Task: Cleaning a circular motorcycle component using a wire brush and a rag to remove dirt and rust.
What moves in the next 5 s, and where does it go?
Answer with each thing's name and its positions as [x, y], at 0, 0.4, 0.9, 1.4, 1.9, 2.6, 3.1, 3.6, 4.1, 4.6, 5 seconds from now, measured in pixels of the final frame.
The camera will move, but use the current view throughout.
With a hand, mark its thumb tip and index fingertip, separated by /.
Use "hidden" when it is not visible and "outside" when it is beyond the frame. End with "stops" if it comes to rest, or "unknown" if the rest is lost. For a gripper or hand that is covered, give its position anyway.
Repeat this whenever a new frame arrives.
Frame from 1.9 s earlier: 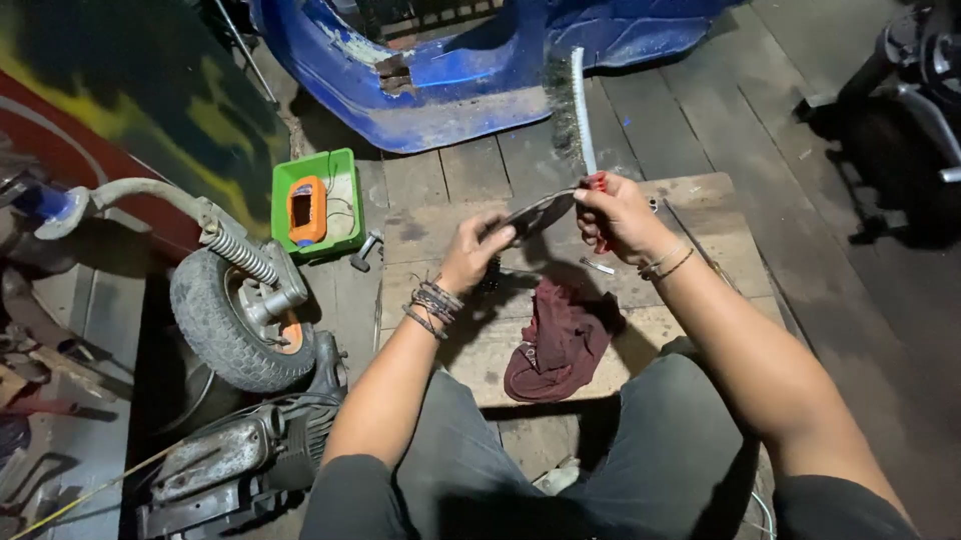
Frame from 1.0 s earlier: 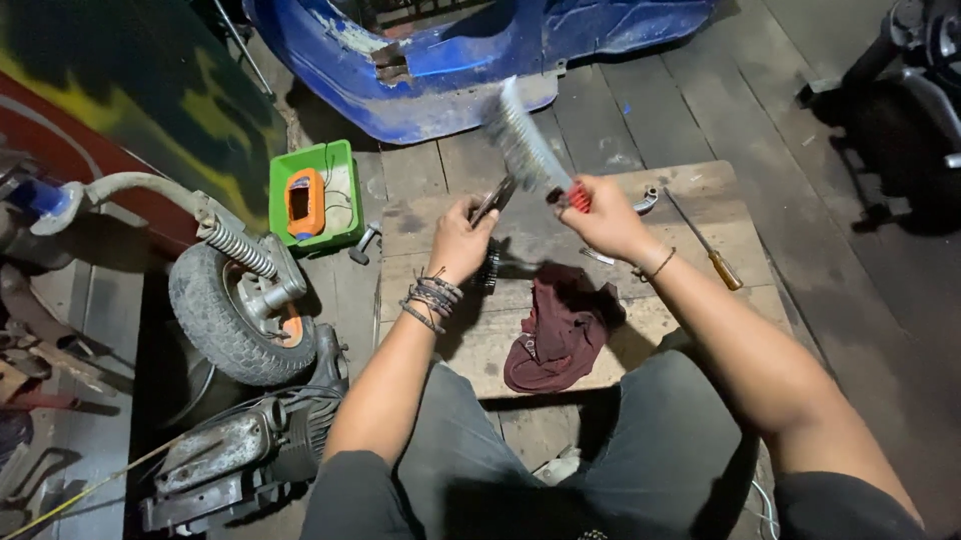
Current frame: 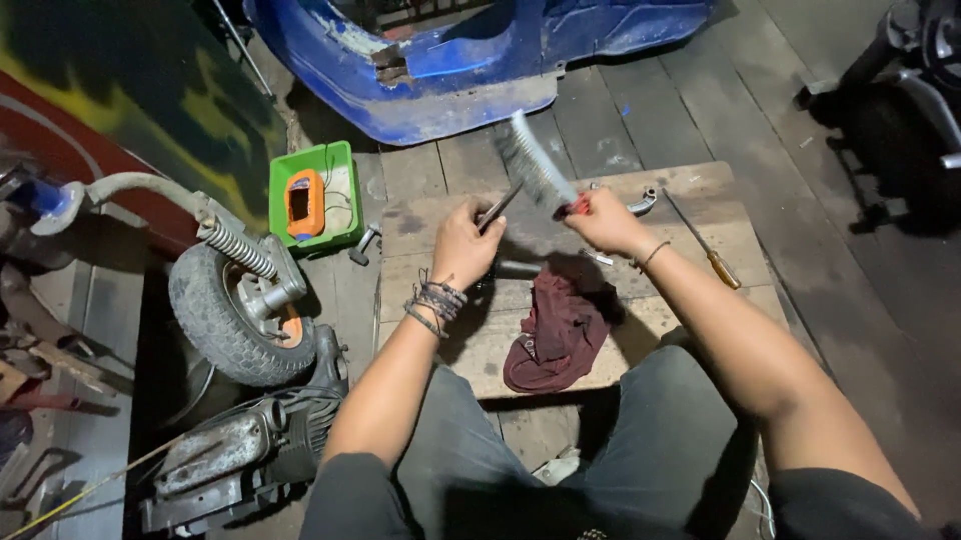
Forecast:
wire brush with red handle: [551, 177] [533, 192] [546, 179] [551, 175] [567, 166] [538, 186] [566, 174] [567, 168] [556, 165] [536, 183] [535, 184]
right hand: [570, 227]/[577, 232] [560, 241]/[571, 246] [572, 231]/[576, 234] [574, 230]/[580, 230] [589, 216]/[595, 217] [569, 233]/[577, 235] [585, 219]/[592, 221] [584, 212]/[590, 213] [573, 220]/[578, 221] [566, 232]/[572, 231] [571, 230]/[576, 232]

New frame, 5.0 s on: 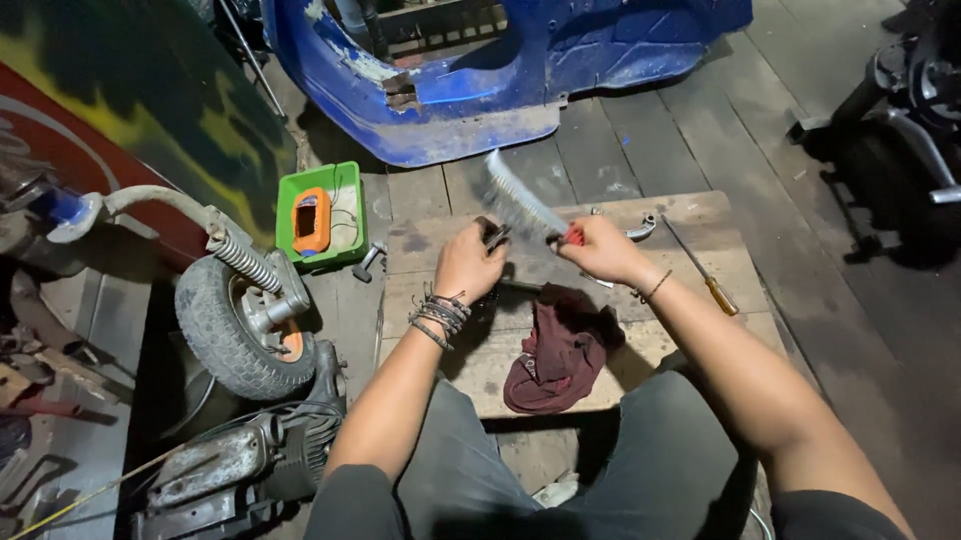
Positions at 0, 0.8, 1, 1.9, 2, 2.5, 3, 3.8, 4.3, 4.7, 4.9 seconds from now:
wire brush with red handle: [535, 208] [540, 209] [567, 188] [565, 186] [559, 183] [543, 199] [541, 208] [532, 211] [549, 202] [568, 190] [565, 182]
right hand: [569, 253]/[574, 255] [568, 257]/[571, 254] [581, 238]/[586, 239] [585, 232]/[592, 240] [577, 229]/[584, 237] [570, 246]/[581, 250] [572, 257]/[576, 260] [564, 259]/[571, 261] [576, 256]/[584, 262] [587, 238]/[591, 243] [584, 234]/[588, 234]

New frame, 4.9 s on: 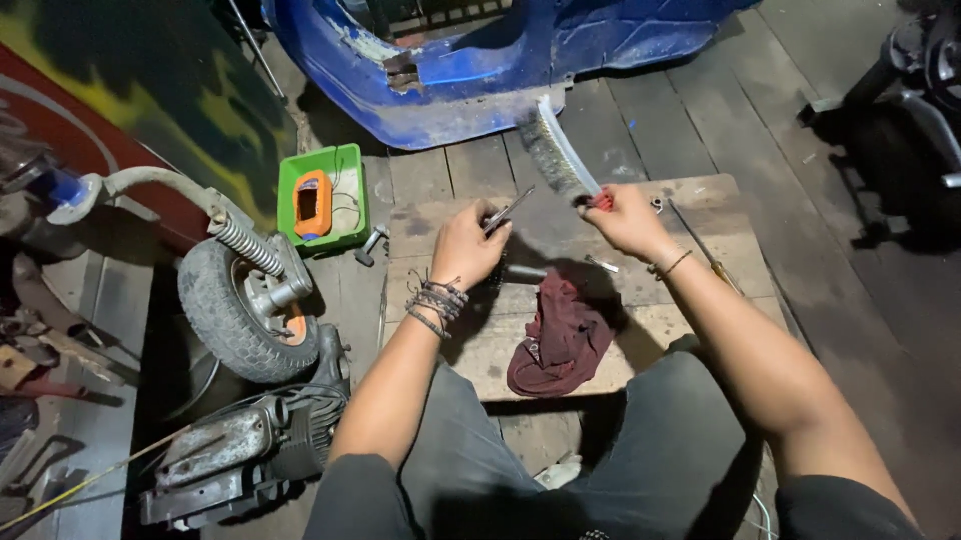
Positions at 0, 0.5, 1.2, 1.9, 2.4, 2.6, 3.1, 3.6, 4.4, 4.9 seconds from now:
wire brush with red handle: [571, 165] [552, 172] [577, 171] [537, 201] [551, 191] [569, 167] [553, 177] [540, 199] [540, 200] [556, 183]
right hand: [588, 218]/[593, 218] [571, 236]/[575, 236] [584, 224]/[596, 232] [571, 246]/[583, 248] [581, 244]/[588, 250] [579, 229]/[587, 233] [577, 230]/[585, 234] [575, 243]/[585, 247] [569, 246]/[579, 252] [580, 235]/[588, 240]

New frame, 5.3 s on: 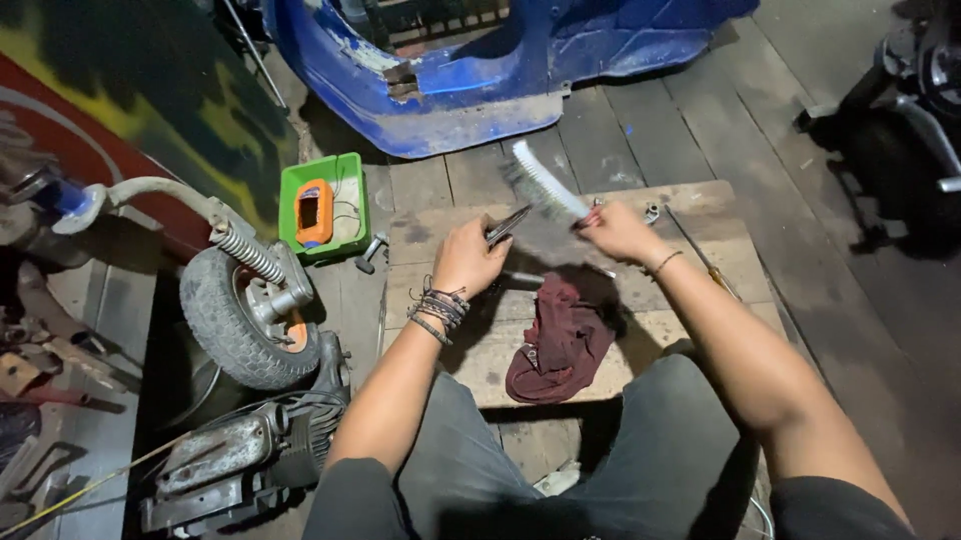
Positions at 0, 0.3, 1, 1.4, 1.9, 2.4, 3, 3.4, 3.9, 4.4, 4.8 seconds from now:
wire brush with red handle: [556, 192] [542, 198] [551, 187] [556, 183] [542, 195] [546, 197] [575, 177] [576, 178] [578, 169] [557, 184] [566, 172]
left hand: [508, 245]/[497, 232] [516, 244]/[508, 233] [508, 242]/[498, 233] [510, 238]/[502, 227] [508, 240]/[503, 229] [519, 240]/[508, 234] [517, 240]/[507, 233] [512, 239]/[504, 230] [511, 238]/[513, 222] [511, 237]/[510, 219] [517, 239]/[511, 200]
right hand: [581, 239]/[590, 244] [570, 245]/[577, 248] [568, 241]/[582, 246] [573, 237]/[584, 241] [572, 241]/[572, 233] [572, 249]/[577, 247] [592, 232]/[601, 231] [598, 227]/[604, 229] [599, 229]/[602, 231] [584, 243]/[588, 239] [589, 227]/[591, 231]

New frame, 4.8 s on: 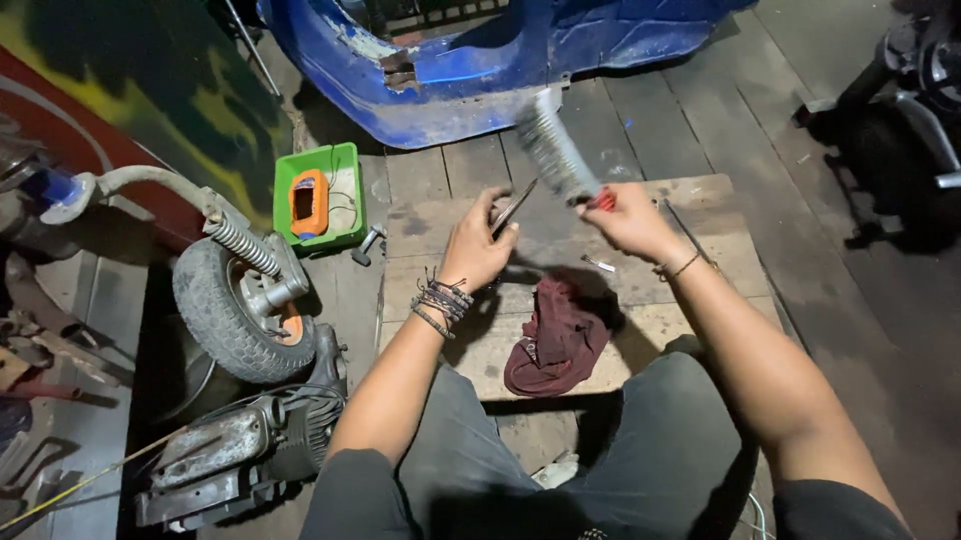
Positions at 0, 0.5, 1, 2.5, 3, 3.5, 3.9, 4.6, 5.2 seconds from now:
wire brush with red handle: [568, 160] [552, 181] [557, 170] [551, 184] [581, 163] [564, 169] [558, 172] [556, 175] [547, 181]
left hand: [518, 228]/[512, 188] [512, 228]/[499, 201] [514, 234]/[501, 215] [514, 232]/[499, 219] stops
right hand: [589, 217]/[591, 221] [579, 229]/[593, 237] [581, 223]/[601, 231] [581, 235]/[592, 240] [601, 212]/[607, 218] [585, 221]/[600, 226] [586, 225]/[599, 232] [580, 221]/[595, 227] [568, 231]/[575, 237]

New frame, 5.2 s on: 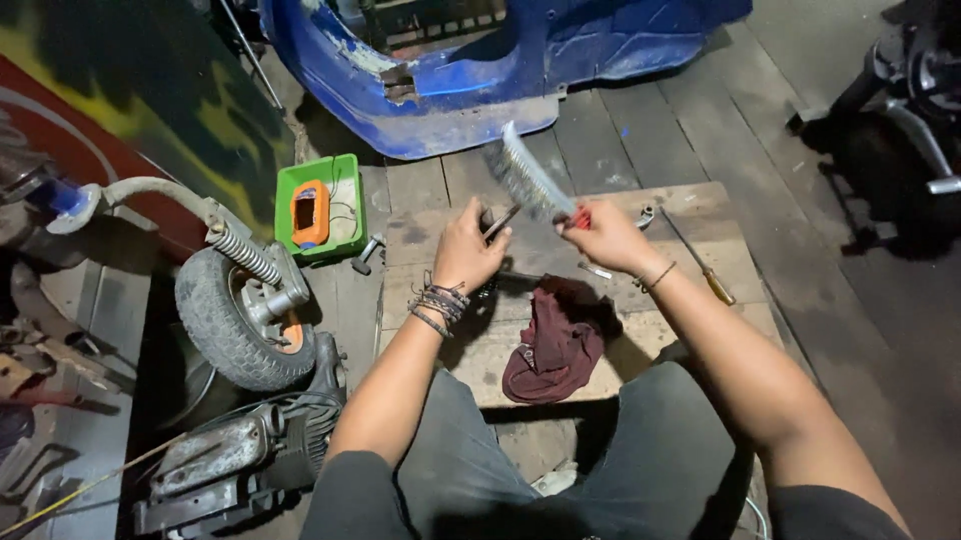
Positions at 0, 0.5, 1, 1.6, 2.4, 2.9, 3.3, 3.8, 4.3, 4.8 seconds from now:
wire brush with red handle: [542, 186] [564, 175] [539, 171] [578, 161] [563, 163] [555, 165] [563, 162] [539, 175] [531, 186] [530, 190]
round metal plate with center hole: [500, 222] [508, 217] [485, 202] [490, 212] [491, 219] stops
left hand: [509, 233]/[490, 225] [518, 230]/[497, 222] [448, 186]/[424, 190] [439, 189]/[449, 202] [446, 191]/[456, 207] [443, 196]/[450, 208] [432, 189]/[442, 199] [442, 194]/[451, 206] [452, 186]/[440, 193] [449, 193]/[435, 200]
right hand: [563, 236]/[571, 241] [580, 230]/[587, 228] [556, 219]/[562, 216] [594, 185]/[605, 201] [585, 190]/[597, 212] [574, 196]/[585, 212] [581, 189]/[590, 214] [564, 199]/[576, 220] [558, 211]/[569, 228] [556, 211]/[570, 231]

